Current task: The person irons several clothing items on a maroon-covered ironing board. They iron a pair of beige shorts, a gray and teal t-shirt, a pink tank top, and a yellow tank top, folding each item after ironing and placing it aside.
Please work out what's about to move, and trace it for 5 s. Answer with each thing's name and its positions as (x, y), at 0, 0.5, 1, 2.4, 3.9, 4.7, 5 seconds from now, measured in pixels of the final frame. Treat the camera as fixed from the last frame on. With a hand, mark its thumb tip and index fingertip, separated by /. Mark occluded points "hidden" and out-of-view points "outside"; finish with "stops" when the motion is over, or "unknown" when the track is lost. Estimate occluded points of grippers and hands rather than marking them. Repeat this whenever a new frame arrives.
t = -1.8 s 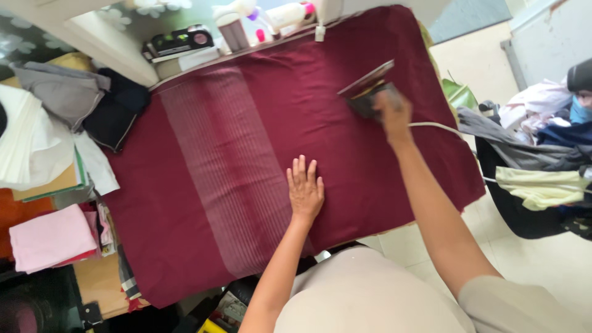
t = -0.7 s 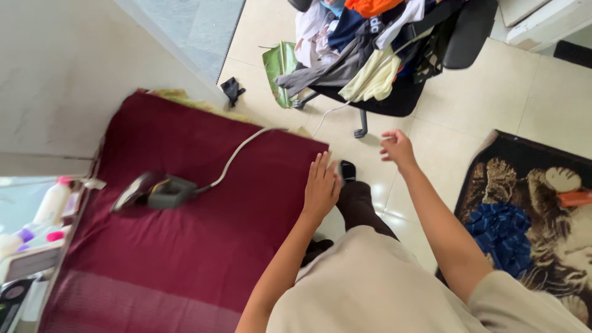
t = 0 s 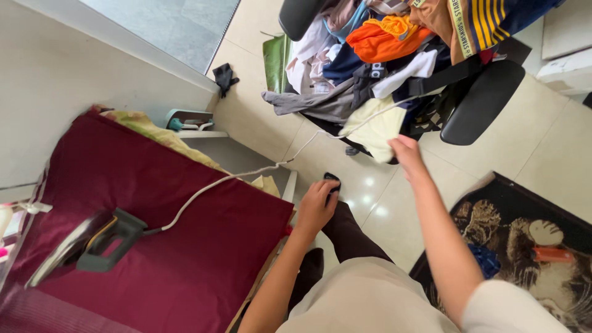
gray corded clothes iron: (92, 246) (92, 246) (66, 231) (57, 256) stops
pale yellow tank top: (375, 128) (303, 276) outside outside outside outside outside
left hand: (337, 191)/(337, 182) (322, 262)/(310, 240) outside outside outside outside outside
right hand: (390, 140)/(386, 138) (322, 228)/(313, 216) (96, 219)/(104, 195) outside outside outside outside

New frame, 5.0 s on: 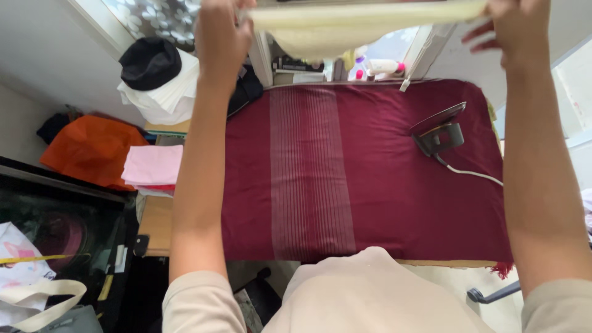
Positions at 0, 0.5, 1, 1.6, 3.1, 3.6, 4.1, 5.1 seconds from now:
gray corded clothes iron: (439, 132) (439, 132) (439, 132) (319, 181) (329, 191) (355, 193) (413, 148) (440, 170)
pale yellow tank top: (342, 26) (336, 166) (327, 186) (326, 177) (328, 187) (336, 183) (332, 180) (355, 61)
left hand: (249, 19)/(239, 13) (280, 210)/(286, 206) (278, 235)/(273, 224) (272, 231)/(269, 237) (274, 243)/(270, 246) (308, 183)/(299, 171) (290, 150)/(287, 154) (280, 51)/(288, 58)
right hand: (492, 6)/(487, 1) (403, 212)/(396, 205) (414, 187)/(429, 179) (320, 190)/(325, 181) (332, 202)/(342, 196) (354, 202)/(366, 199) (412, 148)/(430, 143) (460, 49)/(464, 45)

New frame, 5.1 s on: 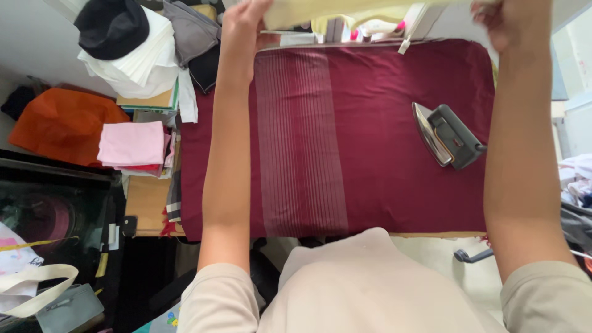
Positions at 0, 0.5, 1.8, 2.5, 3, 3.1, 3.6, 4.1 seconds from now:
gray corded clothes iron: (448, 136) (448, 136) (417, 132) (315, 84) (357, 112) (363, 98) (419, 108) (438, 125)
pale yellow tank top: (356, 11) (335, 154) (325, 127) (328, 121) (328, 121) (328, 121) (328, 121) (361, 125)
left hand: (263, 1)/(274, 10) (279, 201)/(278, 211) (280, 160)/(273, 161) (314, 171)/(288, 150) (305, 171)/(287, 147) (305, 172)/(287, 148) (297, 170)/(289, 151) (276, 117)/(279, 112)
right hand: outside (397, 207)/(395, 205) (413, 129)/(430, 121) (308, 87)/(322, 80) (355, 118)/(367, 115) (360, 98)/(376, 97) (400, 129)/(412, 112) (426, 134)/(432, 126)

